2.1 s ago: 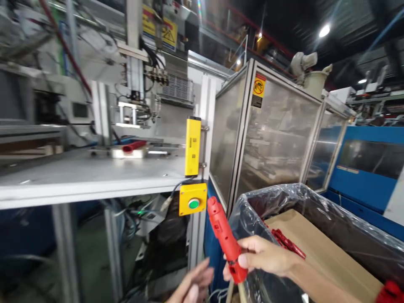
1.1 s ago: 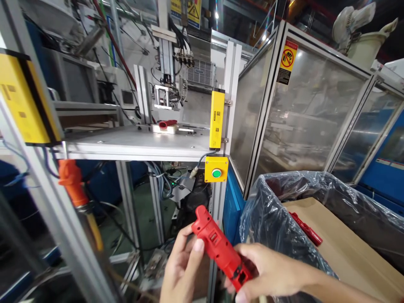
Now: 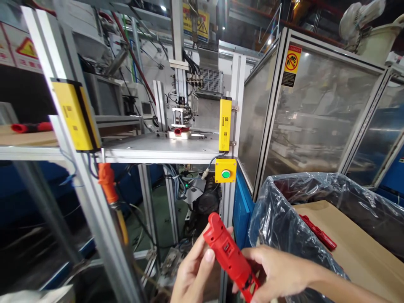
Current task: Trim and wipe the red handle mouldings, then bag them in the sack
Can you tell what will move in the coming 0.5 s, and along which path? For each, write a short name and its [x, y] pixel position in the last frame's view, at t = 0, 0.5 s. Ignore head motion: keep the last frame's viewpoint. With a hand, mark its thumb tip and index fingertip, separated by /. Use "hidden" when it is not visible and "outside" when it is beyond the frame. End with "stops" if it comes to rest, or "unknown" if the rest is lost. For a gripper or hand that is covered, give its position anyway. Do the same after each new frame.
red handle moulding: [231, 257] [232, 265]
left hand: [215, 247]/[218, 226] [216, 247]/[211, 229]
right hand: outside/[228, 279] outside/[233, 295]

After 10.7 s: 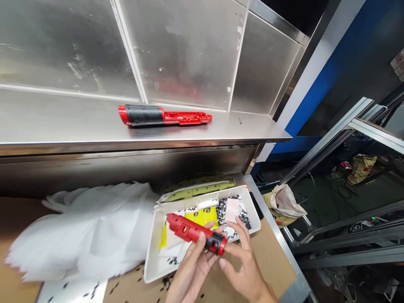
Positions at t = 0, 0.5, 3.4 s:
right hand: [223, 260]/[214, 250] [209, 302]/[208, 245] outside

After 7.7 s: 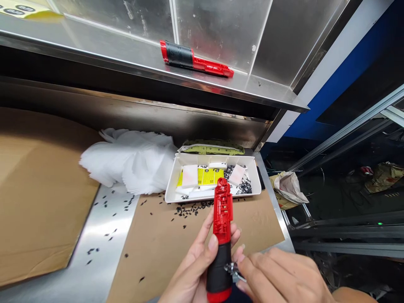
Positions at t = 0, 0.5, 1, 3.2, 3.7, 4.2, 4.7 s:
metal nail clippers: [235, 272] [253, 252] [240, 269] [257, 207] stops
small white sponge: [237, 174] [237, 174] [237, 174] [245, 222] [230, 232] [231, 222] [224, 240]
left hand: [219, 231]/[210, 213] [220, 234]/[213, 217] [221, 234]/[214, 216] [221, 236]/[220, 234] [222, 231]/[223, 231] [220, 233]/[222, 239] [222, 236]/[219, 244]
right hand: [251, 257]/[238, 262] [263, 261]/[258, 251] [247, 274]/[241, 262] [251, 225]/[246, 211] [231, 234]/[228, 219] [231, 238]/[224, 225] [231, 230]/[227, 217]

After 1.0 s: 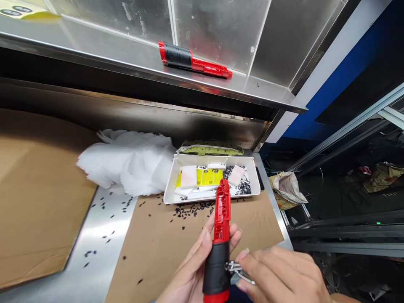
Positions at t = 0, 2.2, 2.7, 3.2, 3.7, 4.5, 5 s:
red handle moulding with black grip: [219, 242] [220, 238] [222, 239] [222, 241] [219, 237] stops
metal nail clippers: [239, 270] [256, 207] stops
small white sponge: [236, 175] [244, 223] [230, 233] [231, 223] [223, 241] [228, 221] [225, 234]
left hand: [220, 236]/[213, 217] [220, 238]/[220, 235] [222, 232]/[222, 232] [220, 234]/[221, 240] [222, 238]/[218, 245] stops
right hand: [245, 275]/[240, 263] [250, 225]/[245, 212] [231, 235]/[227, 220] [230, 239]/[223, 226] [230, 231]/[226, 218] [227, 231]/[220, 222] [232, 228]/[227, 215]

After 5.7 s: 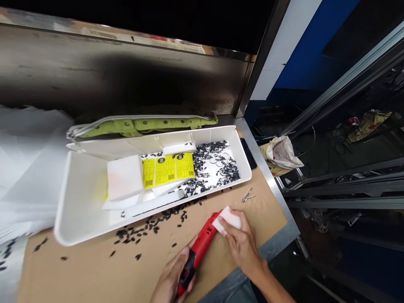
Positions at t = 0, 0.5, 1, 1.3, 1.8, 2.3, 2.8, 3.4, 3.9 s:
small white sponge: [227, 221] [223, 216] [219, 207] [222, 209] [228, 210] [228, 220] [222, 233] [224, 225] [212, 243]
left hand: [192, 244]/[200, 249] [191, 247]/[200, 246] [191, 242]/[199, 242] [189, 243]/[194, 242] [188, 249]/[198, 237] [190, 258]/[201, 239] [190, 255]/[197, 235] [183, 260]/[185, 241] [194, 259]/[188, 236]
right hand: [227, 226]/[216, 214] [227, 226]/[212, 213] [225, 225]/[210, 215] [225, 228]/[213, 214] [229, 226]/[218, 215] [230, 229]/[216, 218] [225, 247]/[211, 236] [223, 246]/[210, 234] [215, 254]/[198, 243]

